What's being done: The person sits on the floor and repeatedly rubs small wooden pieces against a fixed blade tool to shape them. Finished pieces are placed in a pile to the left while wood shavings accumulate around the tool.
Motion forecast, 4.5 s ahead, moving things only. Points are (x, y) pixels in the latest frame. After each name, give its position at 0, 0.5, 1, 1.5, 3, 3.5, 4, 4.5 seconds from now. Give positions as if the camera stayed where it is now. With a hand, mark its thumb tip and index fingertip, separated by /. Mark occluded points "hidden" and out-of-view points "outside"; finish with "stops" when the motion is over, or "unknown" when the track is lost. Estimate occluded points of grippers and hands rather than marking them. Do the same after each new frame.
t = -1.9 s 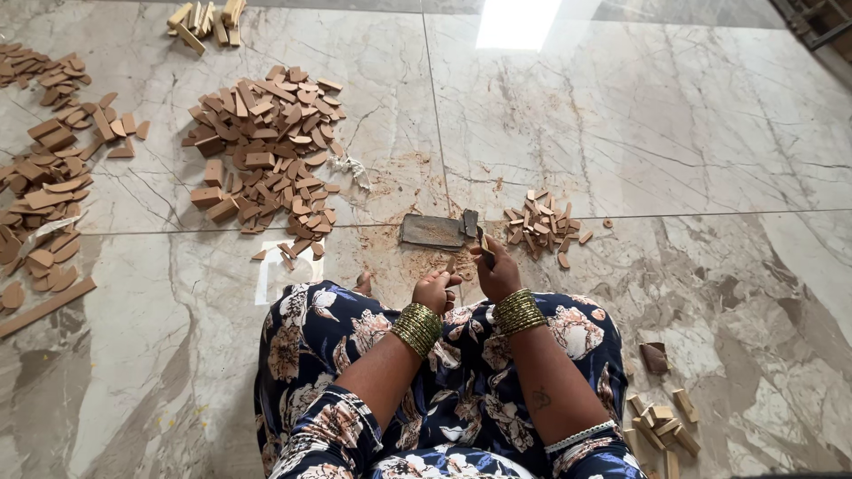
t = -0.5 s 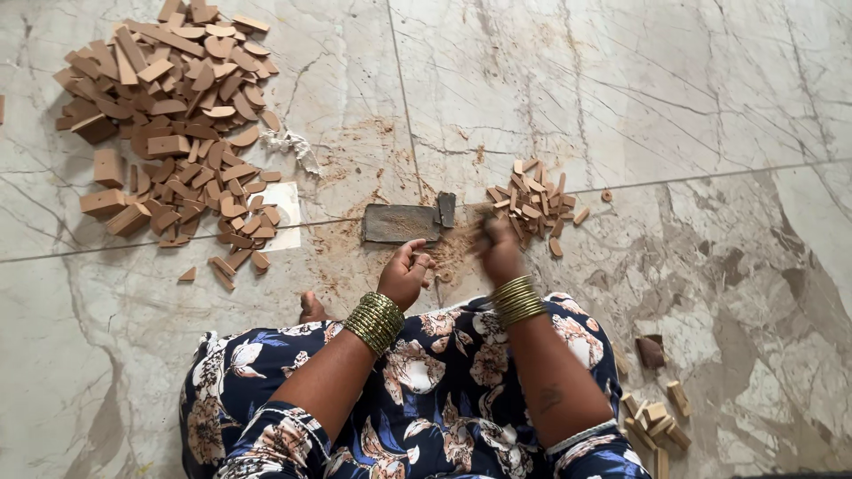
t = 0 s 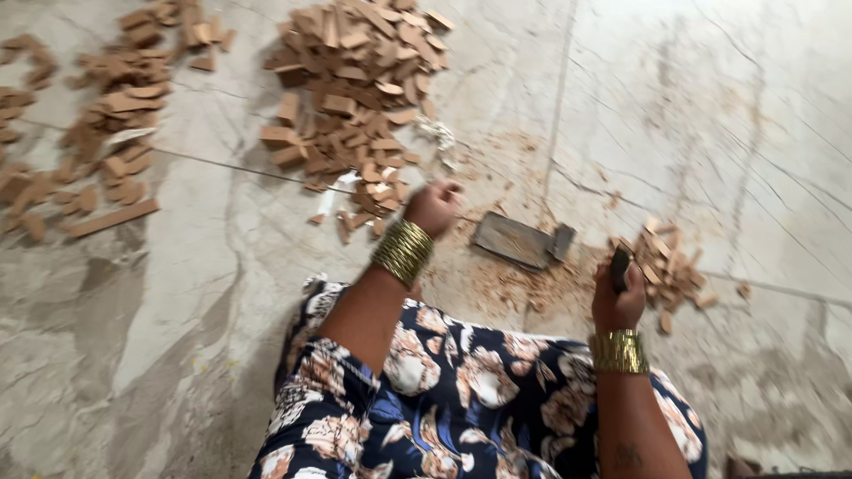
folded sandpaper with yellow backing: (619, 267) (572, 281) (545, 271) (506, 286) (499, 285) (520, 271) (499, 279) (527, 270)
small wooden piece: hidden hidden (405, 177) (497, 270) hidden (503, 283) (500, 277) (497, 271)
left hand: (456, 198)/(457, 191) (379, 204)/(360, 196) (424, 174)/(425, 172) (502, 279)/(511, 273) (487, 260)/(504, 275) (502, 282)/(510, 275) (490, 253)/(505, 260) (492, 266)/(498, 266)
right hand: (600, 261)/(611, 254) (560, 275)/(568, 266) (542, 277)/(545, 257) (515, 297)/(511, 256) (515, 298)/(508, 254) (527, 288)/(523, 245) (512, 301)/(506, 251) (523, 286)/(528, 244)

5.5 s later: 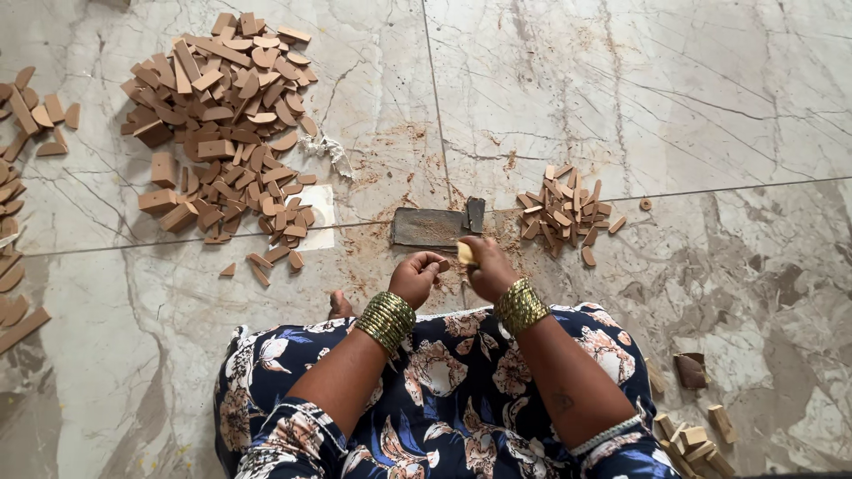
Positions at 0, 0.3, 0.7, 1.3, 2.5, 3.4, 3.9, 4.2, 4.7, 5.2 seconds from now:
folded sandpaper with yellow backing: (465, 253) (454, 264) (442, 271) (450, 268) (454, 251) (439, 267) (465, 246) (432, 280) stops
small wooden piece: (441, 262) (441, 263) (439, 264) (435, 265) (441, 262) (418, 243) (446, 263) hidden hidden hidden
left hand: (439, 263)/(445, 260) (444, 266)/(452, 270) (431, 268)/(443, 276) (435, 249)/(440, 253) (439, 257)/(444, 256) (411, 240)/(416, 237) (440, 260)/(445, 261) (431, 255)/(435, 253) (423, 258)/(436, 255) (430, 259)/(434, 253)
right hand: (471, 270)/(456, 244) (469, 284)/(450, 249) (459, 287)/(437, 250) (464, 282)/(452, 247) (455, 269)/(455, 224) (456, 282)/(443, 237) (472, 267)/(478, 216) (445, 278)/(424, 244) (441, 286)/(425, 246) (441, 286)/(424, 244)

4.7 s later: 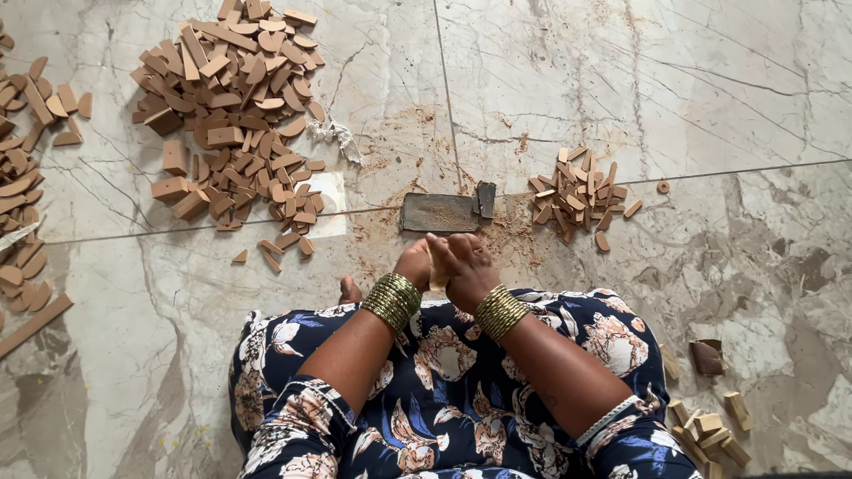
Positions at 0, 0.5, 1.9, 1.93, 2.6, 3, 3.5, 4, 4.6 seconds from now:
folded sandpaper with yellow backing: (437, 266) (436, 264) (521, 213) (533, 209) (539, 197) (530, 207) (509, 208) (503, 217) (448, 247)
flat curved wooden piece: (286, 241) (286, 241) (286, 241) (286, 241) hidden hidden hidden hidden (431, 246)
left hand: (433, 244)/(446, 241) (440, 245)/(444, 239) (464, 271)/(469, 242) (463, 271)/(469, 244) (296, 200)/(293, 206) (304, 234)/(297, 235) (310, 240)/(300, 238) (313, 234)/(298, 236) (425, 243)/(431, 238)
right hand: (451, 273)/(434, 233) (451, 272)/(433, 230) (521, 221)/(523, 212) (532, 215)/(533, 209) (529, 200)/(535, 189) (522, 212)/(528, 195) (505, 216)/(507, 198) (498, 225)/(499, 206) (461, 252)/(445, 216)

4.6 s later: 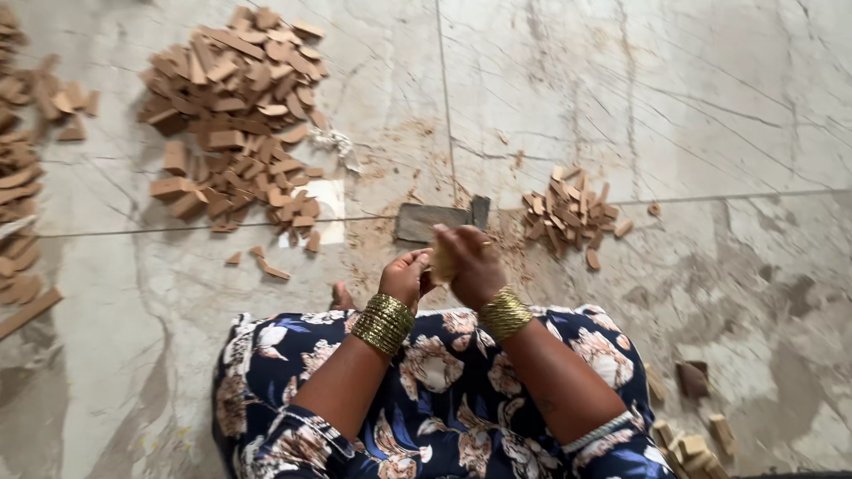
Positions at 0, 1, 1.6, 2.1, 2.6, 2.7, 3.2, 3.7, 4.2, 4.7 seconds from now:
folded sandpaper with yellow backing: (443, 259) (450, 265) (445, 267) (438, 280) (463, 251) (446, 266) (453, 255) (449, 267) (460, 249) (464, 246)
flat curved wooden piece: (426, 258) hidden hidden hidden (439, 255) (436, 255) (434, 258) (438, 253) (443, 248) (449, 247)
left hand: (420, 254)/(426, 249) (445, 255)/(454, 263) (435, 254)/(448, 264) (433, 258)/(443, 269) (432, 252)/(439, 264) (431, 253)/(437, 265) (428, 257)/(433, 269) (455, 280)/(441, 289) (435, 254)/(437, 273) (437, 255)/(440, 273)
right hand: (456, 264)/(441, 228) (455, 254)/(444, 234) (448, 259)/(435, 238) (435, 277)/(421, 253) (475, 262)/(460, 221) (460, 273)/(439, 234) (455, 253)/(444, 229) (448, 270)/(455, 268) (464, 251)/(456, 227) (467, 252)/(460, 230)

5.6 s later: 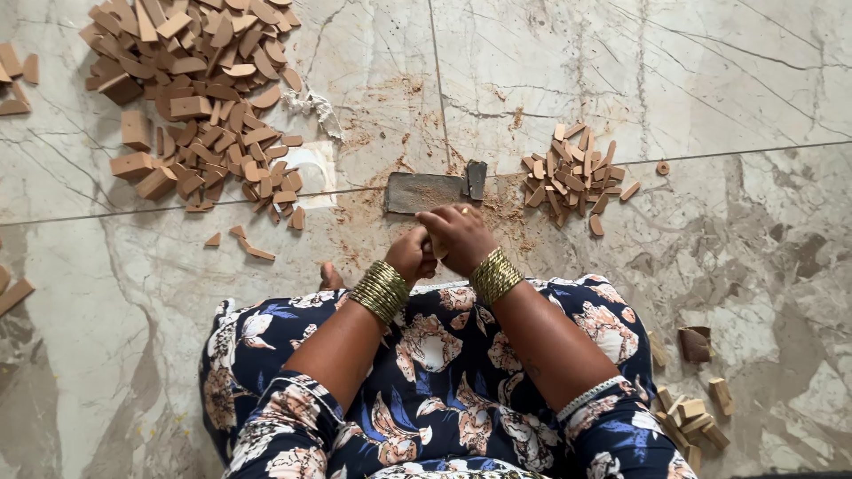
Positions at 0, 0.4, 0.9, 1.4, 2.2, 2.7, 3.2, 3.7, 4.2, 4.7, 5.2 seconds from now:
folded sandpaper with yellow backing: (435, 241) (454, 216) (460, 222) (455, 223) (466, 224) (468, 214) (445, 230) (440, 238) (459, 205) (435, 223) (428, 220)
flat curved wooden piece: (438, 223) (437, 226) (445, 223) (451, 231) (452, 233) (441, 228) (433, 224) (436, 227) (440, 230) (420, 236) (418, 230)
left hand: (426, 228)/(429, 243) (431, 227)/(425, 245) (436, 229)/(431, 251) (447, 241)/(439, 258) (445, 246)/(436, 248) (427, 246)/(427, 231) (433, 221)/(432, 223) (433, 237)/(434, 220) (436, 246)/(443, 232) (419, 228)/(429, 226) (414, 219)/(422, 222)
right hand: (431, 240)/(421, 212) (455, 220)/(445, 196) (468, 227)/(455, 209) (462, 229)/(451, 214) (475, 240)/(464, 219) (468, 223)/(464, 203) (455, 239)/(444, 233) (444, 238)/(429, 212) (466, 220)/(453, 186) (439, 229)/(426, 213) (437, 225)/(422, 216)

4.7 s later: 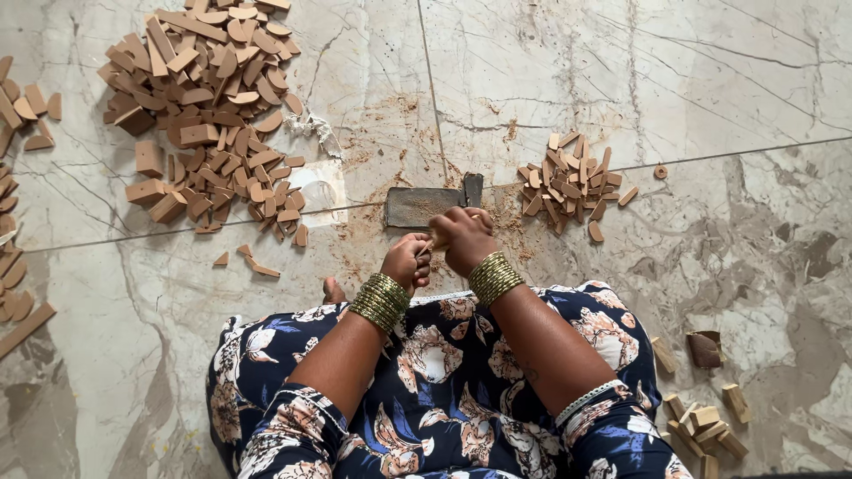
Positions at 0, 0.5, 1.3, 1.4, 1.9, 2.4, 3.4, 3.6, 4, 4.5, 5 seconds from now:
folded sandpaper with yellow backing: (438, 236) (431, 233) (602, 167) (611, 163) (454, 224) (322, 262) (480, 212) (474, 209) (475, 194) (478, 201) (464, 191)
small thin wooden piece: hidden hidden hidden hidden hidden hidden (454, 213) (449, 211) (450, 189) (420, 211) (436, 198)
left hand: (422, 242)/(433, 239) (417, 232)/(426, 235) (471, 229)/(464, 216) (430, 228)/(427, 214) (302, 186)/(293, 183) (428, 207)/(404, 171) (452, 208)/(455, 199) (452, 206)/(456, 200) (451, 189)/(451, 189) (431, 203)/(430, 205) (436, 192)/(447, 199)
right hand: (442, 242)/(429, 226) (439, 238)/(424, 229) (587, 164)/(601, 156) (587, 160)/(601, 155) (459, 227)/(456, 214) (334, 260)/(333, 252) (449, 217)/(455, 217) (441, 216)/(447, 214) (442, 209)/(448, 205) (453, 215)/(460, 184) (465, 198)/(455, 171)

